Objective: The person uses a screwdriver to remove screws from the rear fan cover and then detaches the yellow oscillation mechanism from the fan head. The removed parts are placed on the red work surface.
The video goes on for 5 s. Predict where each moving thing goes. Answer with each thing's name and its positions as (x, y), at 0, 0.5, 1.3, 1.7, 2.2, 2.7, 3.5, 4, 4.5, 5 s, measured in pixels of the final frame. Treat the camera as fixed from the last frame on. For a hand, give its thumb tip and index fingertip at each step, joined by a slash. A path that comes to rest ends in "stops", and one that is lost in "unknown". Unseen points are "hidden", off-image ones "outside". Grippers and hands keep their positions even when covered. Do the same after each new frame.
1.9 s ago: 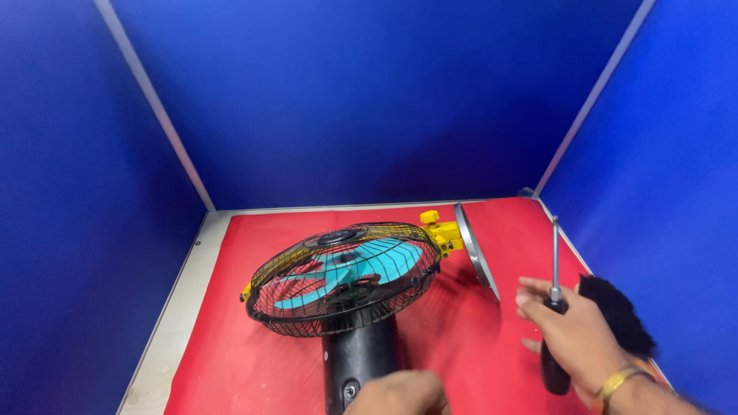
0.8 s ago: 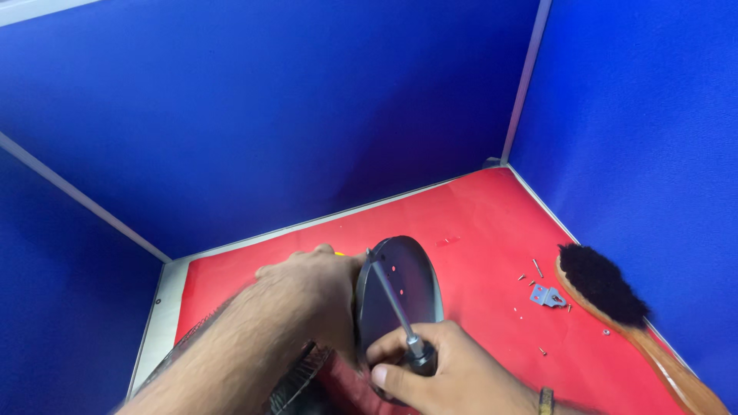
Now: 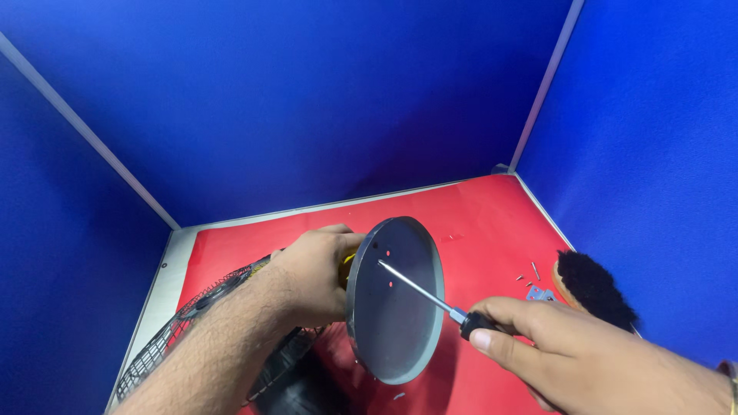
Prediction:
black-handled screwdriver: (473, 324) (476, 322) (483, 300) (501, 287) (506, 292) (511, 297) (515, 288) (521, 287) (521, 284) (521, 278)
round metal plate: (395, 301) (396, 302) (404, 298) (421, 278) (424, 280) (425, 282) (426, 281) (429, 284) stops
black caged fan with teal blades and yellow bracket: (236, 340) (233, 339) (233, 337) (255, 297) (256, 294) (257, 295) (255, 297) (255, 299) (255, 298) (260, 295)
left hand: (381, 306)/(377, 262) (384, 314)/(377, 267) (386, 316)/(389, 268) (393, 298)/(405, 251) (398, 298)/(412, 248) (401, 298)/(414, 250) (402, 305)/(415, 253) (403, 302)/(418, 250) (401, 303)/(420, 247) (404, 303)/(423, 244)
right hand: (486, 340)/(479, 346) (473, 334)/(494, 354) (482, 308)/(507, 336) (495, 289)/(514, 331) (504, 286)/(536, 329) (520, 319)/(529, 340) (517, 326)/(523, 303) (536, 324)/(534, 293) (530, 313)/(522, 274) (548, 280)/(550, 297)

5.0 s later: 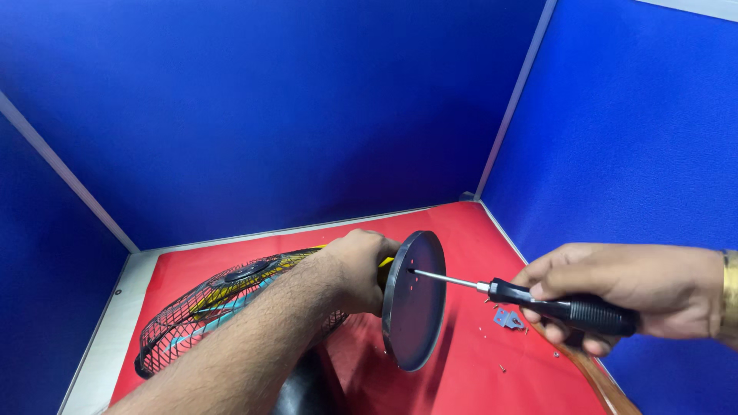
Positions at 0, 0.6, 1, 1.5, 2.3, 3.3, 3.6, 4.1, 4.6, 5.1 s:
black-handled screwdriver: (498, 290) (496, 298) (498, 306) (497, 301) (500, 295) (492, 284) (492, 283) (500, 272) (432, 252) (436, 257)
left hand: (392, 319)/(407, 263) (387, 317)/(407, 263) (387, 319)/(404, 265) (383, 319)/(401, 272) (373, 316)/(400, 267) (371, 301)/(400, 269) (392, 317)/(402, 266) (397, 317)/(401, 270) (392, 319)/(394, 270) (391, 319)/(401, 268)
right hand: (522, 291)/(523, 307) (508, 298)/(510, 321) (502, 322)/(507, 315) (523, 345)/(506, 309) (517, 326)/(511, 300) (505, 312)/(489, 280) (519, 296)/(513, 289) (475, 287)/(489, 298) (410, 265)/(411, 272) (413, 283)/(413, 277)

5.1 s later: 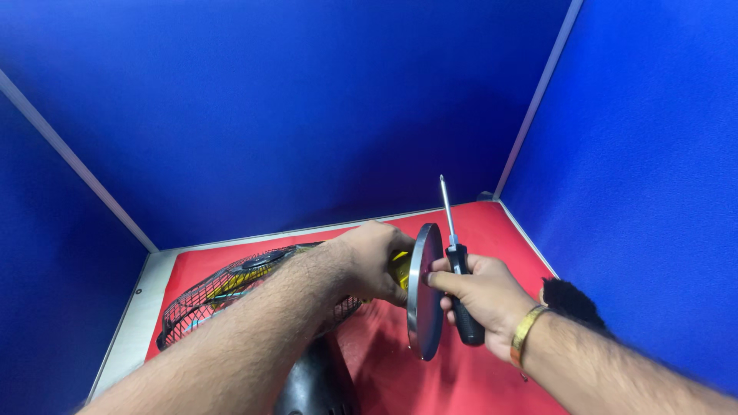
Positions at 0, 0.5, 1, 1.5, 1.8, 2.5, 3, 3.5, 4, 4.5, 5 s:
black-handled screwdriver: (457, 255) (452, 253) (453, 257) (504, 317) (514, 316) (504, 318) (506, 322) (501, 299) (509, 310) stops
left hand: (409, 314)/(420, 264) (405, 316)/(413, 271) (414, 328)/(402, 277) (415, 327)/(414, 271) (412, 328)/(412, 272) (414, 329)/(417, 270) (414, 331)/(413, 276) (409, 326)/(413, 270) stops
right hand: (432, 279)/(433, 273) (424, 267)/(425, 272) (428, 256)/(426, 282) (492, 318)/(499, 338) (516, 324)/(536, 343) (503, 324)/(529, 352) (505, 327)/(530, 352) (498, 318)/(534, 332) (524, 309)/(530, 340) (519, 308)/(527, 341) (518, 307)/(524, 342)

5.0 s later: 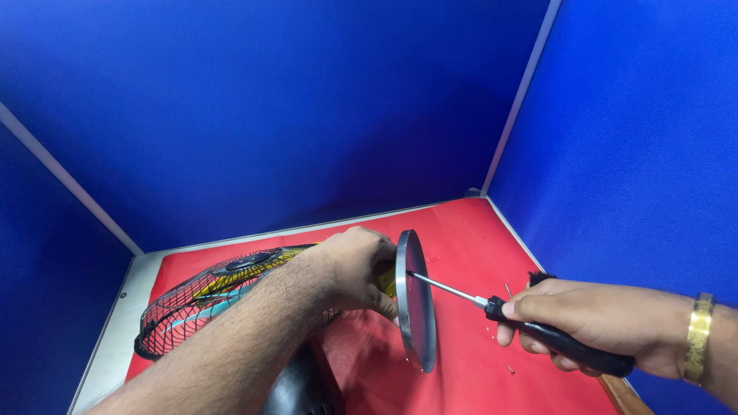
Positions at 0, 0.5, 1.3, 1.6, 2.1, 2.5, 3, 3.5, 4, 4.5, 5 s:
black-handled screwdriver: (495, 308) (493, 307) (503, 284) (497, 302) (481, 290) (501, 314) (502, 312) (501, 314) stops
right hand: (505, 305)/(513, 341) (489, 316)/(502, 316) (510, 299)/(519, 281) (493, 310)/(511, 322) (482, 317)/(516, 316) (494, 337)/(512, 334) (488, 332)/(524, 346) (489, 335)/(524, 349) (492, 335)/(520, 350) stops

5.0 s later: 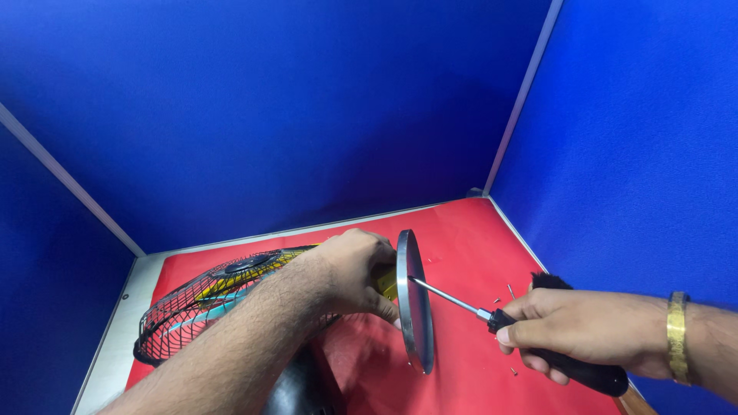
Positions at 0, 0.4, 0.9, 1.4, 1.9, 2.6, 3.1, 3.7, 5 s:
black-handled screwdriver: (498, 322) (495, 320) (496, 314) (500, 306) (501, 276) (493, 281) (493, 300) (492, 300) (504, 270)
round metal plate: (415, 301) (415, 300) (416, 301) (416, 302) (415, 302) (411, 300) (408, 299) (407, 300) (423, 322)
left hand: (399, 333)/(398, 270) (400, 332)/(397, 270) (399, 330)/(397, 273) (401, 334)/(393, 272) (397, 333)/(396, 271) (392, 330)/(392, 269) (392, 330)/(390, 266) (391, 329)/(391, 265) (390, 349)/(396, 274)
right hand: (491, 336)/(517, 353) (490, 327)/(507, 349) (504, 340)/(521, 342) (518, 312)/(533, 327) (515, 300)/(533, 289) (505, 313)/(541, 294) (497, 309)/(534, 328) (494, 308)/(528, 336) (513, 281)/(538, 282)

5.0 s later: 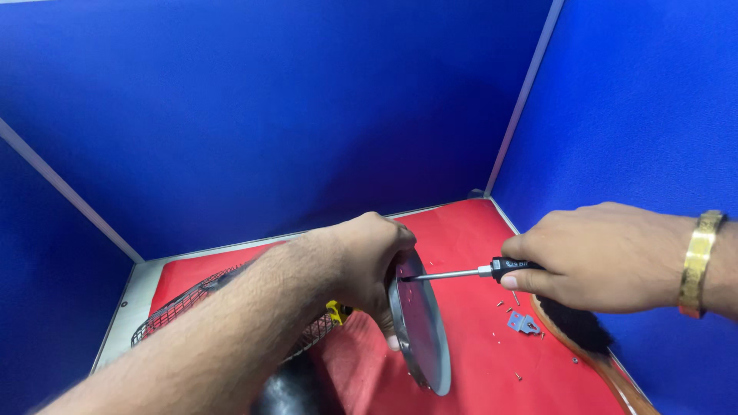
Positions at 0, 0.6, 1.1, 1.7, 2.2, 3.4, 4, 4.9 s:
black-handled screwdriver: (499, 270) (506, 286) (501, 293) (500, 296) (501, 297) (497, 302) (489, 291) (445, 276)
left hand: (387, 351)/(392, 275) (388, 335)/(408, 250) (389, 334)/(405, 257) (390, 334)/(401, 259) (387, 335)/(406, 251) (389, 336)/(409, 261) (386, 348)/(405, 264) (383, 319)/(383, 268)
right hand: (508, 280)/(534, 281) (511, 296)/(547, 311) (510, 302)/(545, 327) (507, 307)/(543, 333) (508, 306)/(542, 327) (493, 321)/(524, 323) (519, 315)/(514, 321) (413, 322)/(434, 309)

